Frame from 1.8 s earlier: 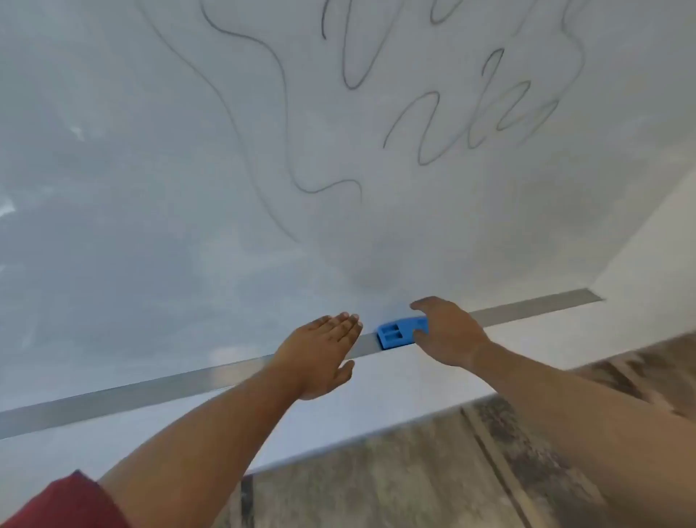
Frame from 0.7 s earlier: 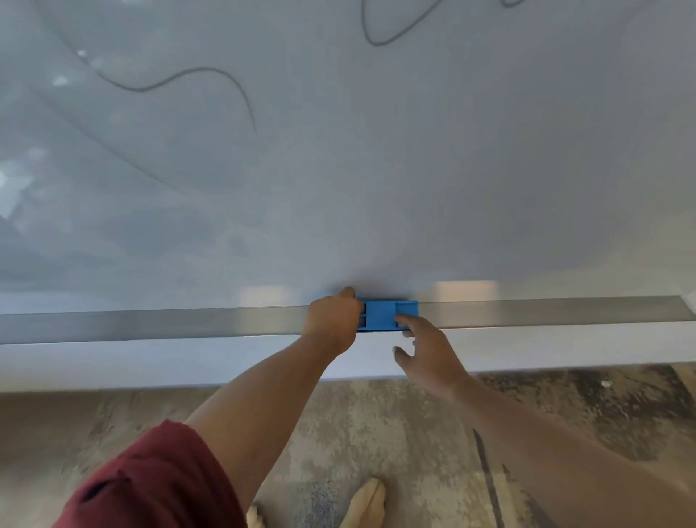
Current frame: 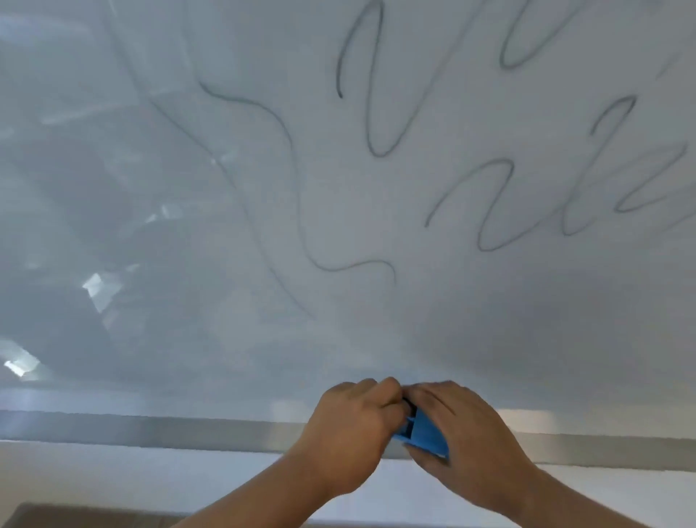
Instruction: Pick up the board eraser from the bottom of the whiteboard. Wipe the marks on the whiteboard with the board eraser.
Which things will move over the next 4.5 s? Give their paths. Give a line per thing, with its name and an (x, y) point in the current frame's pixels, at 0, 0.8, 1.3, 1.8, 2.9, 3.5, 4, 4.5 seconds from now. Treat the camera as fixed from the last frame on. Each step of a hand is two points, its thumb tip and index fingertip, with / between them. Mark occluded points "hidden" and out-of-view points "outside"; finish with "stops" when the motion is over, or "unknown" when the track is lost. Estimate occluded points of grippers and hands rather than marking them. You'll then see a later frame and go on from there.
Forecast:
blue board eraser: (422, 432) (206, 37) outside (272, 237) (271, 120) (359, 251) (354, 275) outside
left hand: (387, 433)/(400, 428) outside outside outside outside outside outside outside
right hand: (406, 457)/(397, 401) (166, 54)/(99, 4) outside (220, 254)/(225, 264) (224, 114)/(196, 70) (325, 254)/(301, 243) (312, 279)/(289, 275) outside

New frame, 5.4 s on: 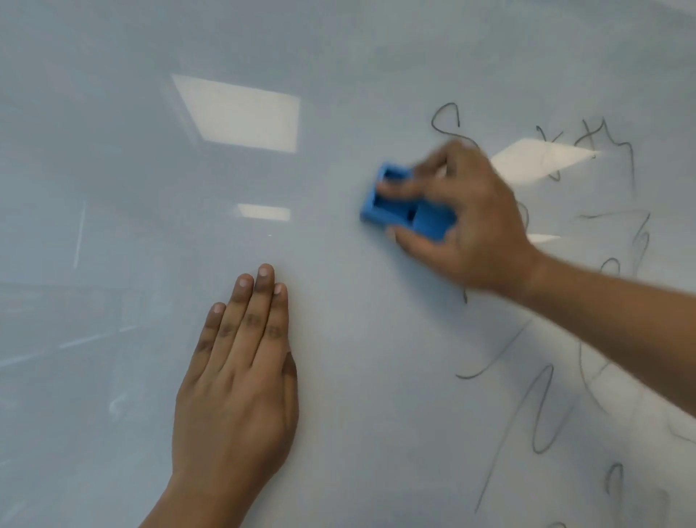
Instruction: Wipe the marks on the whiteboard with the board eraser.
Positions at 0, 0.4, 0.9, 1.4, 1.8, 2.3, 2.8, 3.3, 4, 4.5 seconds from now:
blue board eraser: (425, 212) (478, 493) (457, 127) (483, 132) (528, 343) (527, 291) outside (525, 202) (606, 125) (590, 139)
left hand: (272, 344)/(270, 281) (275, 343)/(270, 280) (272, 339)/(270, 285) (325, 336)/(322, 281) (405, 338)/(388, 288) (406, 331)/(389, 276) (402, 329)/(390, 273) (413, 332)/(394, 278) (403, 334)/(385, 289) (435, 309)/(398, 276)
right hand: (392, 225)/(383, 179) (454, 507)/(429, 495) (429, 135)/(422, 87) (458, 140)/(447, 93) (496, 364)/(478, 330) (501, 297)/(496, 256) outside (503, 206)/(508, 164) (581, 99)/(602, 66) (555, 134)/(562, 99)

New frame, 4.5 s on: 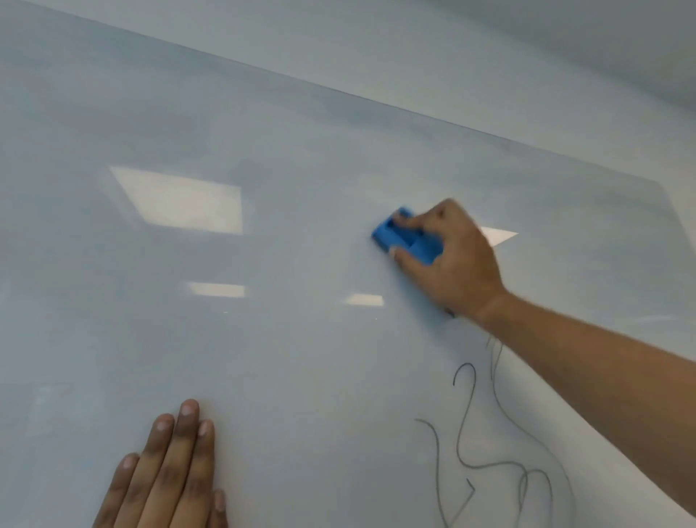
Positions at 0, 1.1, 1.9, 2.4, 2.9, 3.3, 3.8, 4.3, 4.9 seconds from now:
blue board eraser: (422, 248) (523, 452) (496, 279) outside outside (499, 524) outside (560, 489) (590, 498)
left hand: (229, 458)/(214, 407) (210, 482)/(202, 414) unknown
right hand: (391, 244)/(393, 213) (494, 470)/(482, 440) (477, 269)/(479, 249) outside outside outside/(464, 485) outside (532, 508)/(525, 475) (565, 511)/(550, 474)

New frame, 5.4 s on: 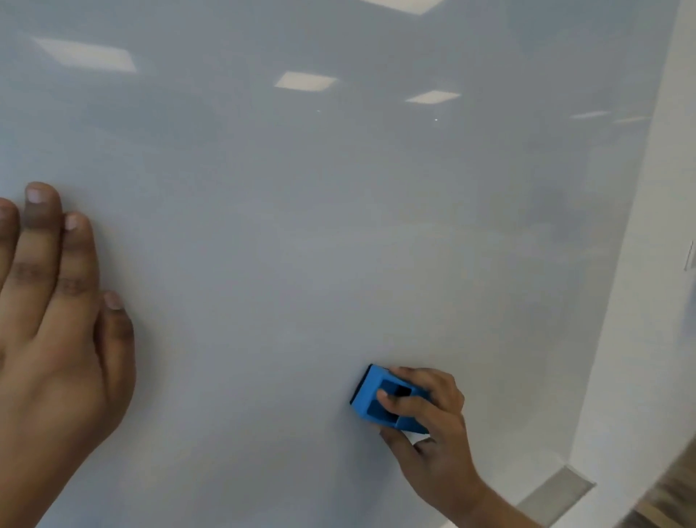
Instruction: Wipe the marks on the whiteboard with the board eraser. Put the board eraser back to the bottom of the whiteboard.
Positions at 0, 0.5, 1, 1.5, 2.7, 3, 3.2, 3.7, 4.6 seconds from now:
blue board eraser: (402, 404) (392, 5) (242, 114) (36, 263) outside (113, 438) (201, 336) (327, 338) outside
left hand: (99, 306)/(66, 248) (96, 293)/(68, 211) unknown
right hand: (374, 428)/(376, 396) (352, 22)/outside unknown

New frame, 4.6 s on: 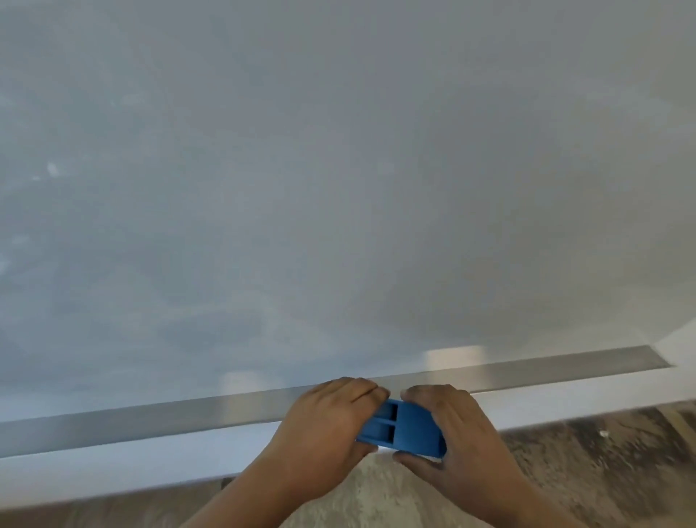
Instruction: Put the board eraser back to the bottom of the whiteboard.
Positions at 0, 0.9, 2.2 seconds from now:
blue board eraser: (405, 427) (435, 403) (424, 382)
left hand: (380, 455)/(390, 403) (415, 415)/(409, 371) (413, 422)/(398, 383)
right hand: (392, 463)/(400, 397) (461, 421)/(460, 381) (448, 409)/(449, 373)

